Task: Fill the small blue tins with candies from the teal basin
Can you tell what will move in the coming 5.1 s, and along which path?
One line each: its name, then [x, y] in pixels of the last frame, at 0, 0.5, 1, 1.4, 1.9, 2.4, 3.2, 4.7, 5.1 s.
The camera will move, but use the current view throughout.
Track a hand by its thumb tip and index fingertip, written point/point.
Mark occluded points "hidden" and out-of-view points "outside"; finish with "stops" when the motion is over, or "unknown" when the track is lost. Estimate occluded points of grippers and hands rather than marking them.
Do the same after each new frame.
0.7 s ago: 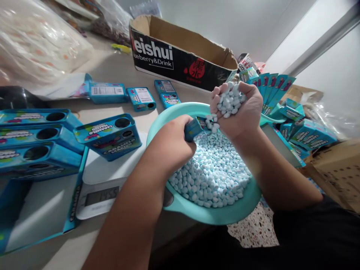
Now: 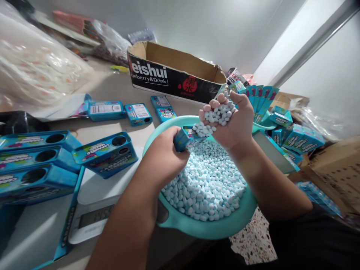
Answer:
small blue candy tin: [186, 138] [185, 137] [189, 140] [189, 138] [189, 137] [177, 125] [178, 126] [187, 139] [186, 140]
handful of pale blue candies: [218, 116] [209, 124] [207, 130] [208, 131] hidden hidden hidden hidden hidden
handful of pale blue candies: hidden hidden hidden hidden hidden hidden [191, 173] [206, 120] [209, 123]
left hand: [189, 151]/[190, 143] [186, 150]/[188, 143] [189, 153]/[191, 145] [193, 152]/[193, 140] [190, 151]/[190, 140] [185, 139]/[179, 131] [182, 141]/[176, 136] [183, 154]/[185, 148] [184, 153]/[185, 148]
right hand: [236, 86]/[215, 96] [230, 83]/[208, 103] [227, 80]/[208, 105] [233, 80]/[207, 108] [227, 90]/[200, 122] [203, 102]/[199, 114] [192, 192]/[183, 165] [208, 100]/[212, 104] [217, 90]/[208, 110]

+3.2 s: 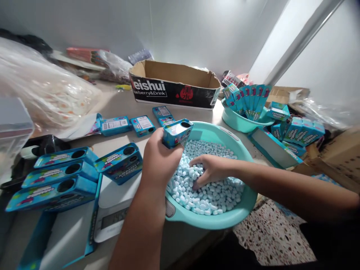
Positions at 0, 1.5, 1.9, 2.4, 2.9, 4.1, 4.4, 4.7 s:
small blue candy tin: [177, 133] [186, 144] [186, 144] [186, 143] [185, 143] [184, 139] [179, 137] [180, 138]
handful of pale blue candies: [195, 174] [201, 124] [203, 127] [203, 126] [197, 131] hidden hidden hidden
left hand: [182, 145]/[176, 142] [184, 156]/[185, 151] [185, 156]/[186, 151] [186, 156]/[186, 152] [184, 156]/[185, 151] [184, 151]/[184, 144] [183, 148]/[181, 141] [182, 149]/[181, 141]
right hand: [196, 191]/[186, 167] [199, 108]/[205, 110] [206, 99]/[201, 116] [215, 94]/[204, 112] [210, 98]/[193, 100] [209, 101]/[191, 99] [184, 127]/[184, 123] [184, 126]/[185, 127]

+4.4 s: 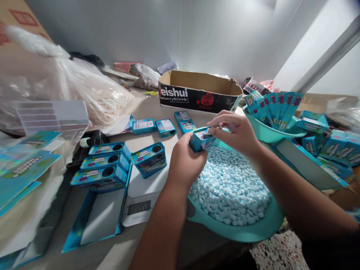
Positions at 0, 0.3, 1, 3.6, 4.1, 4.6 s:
small blue candy tin: [202, 140] [202, 140] [203, 139] hidden [221, 141] [214, 152]
right hand: [209, 130]/[209, 127] [209, 130]/[209, 131] [216, 121]/[214, 121] [162, 156]/[164, 146] [222, 178]/[216, 177] [226, 144]/[225, 137]

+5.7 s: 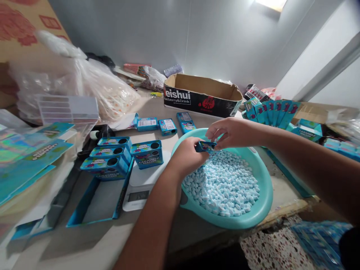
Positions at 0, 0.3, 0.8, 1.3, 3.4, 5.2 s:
small blue candy tin: [205, 147] [206, 146] [205, 146] [204, 144] [132, 158] [200, 141]
small blue candy tin: [147, 154] [147, 154] [147, 154] [147, 154] [177, 116] [145, 156]
left hand: [207, 154]/[211, 151] [206, 153]/[208, 150] [204, 153]/[208, 146] [202, 150]/[205, 143] [134, 168]/[123, 142] [202, 152]/[196, 141]
right hand: [215, 149]/[208, 139] [218, 137]/[211, 129] [213, 135]/[219, 139] [222, 173]/[221, 173] [175, 123]/[177, 113] unknown

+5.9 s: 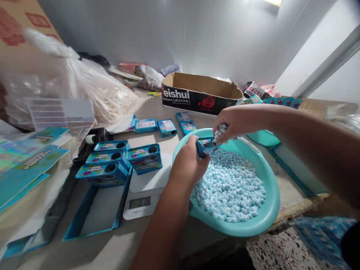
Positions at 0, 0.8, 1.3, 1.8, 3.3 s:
small blue candy tin: [207, 146] [207, 145] [205, 143] [203, 141] [190, 145]
right hand: [217, 143]/[218, 140] [217, 141]/[211, 133] unknown

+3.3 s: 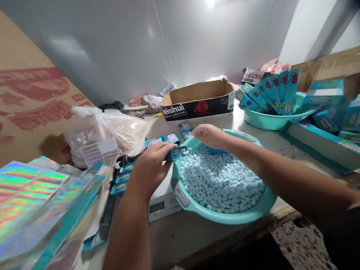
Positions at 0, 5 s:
small blue candy tin: [175, 154] [153, 179]
left hand: [172, 160]/[179, 148] [140, 186]/[127, 169]
right hand: [194, 135]/[193, 140] [202, 140]/[202, 139]

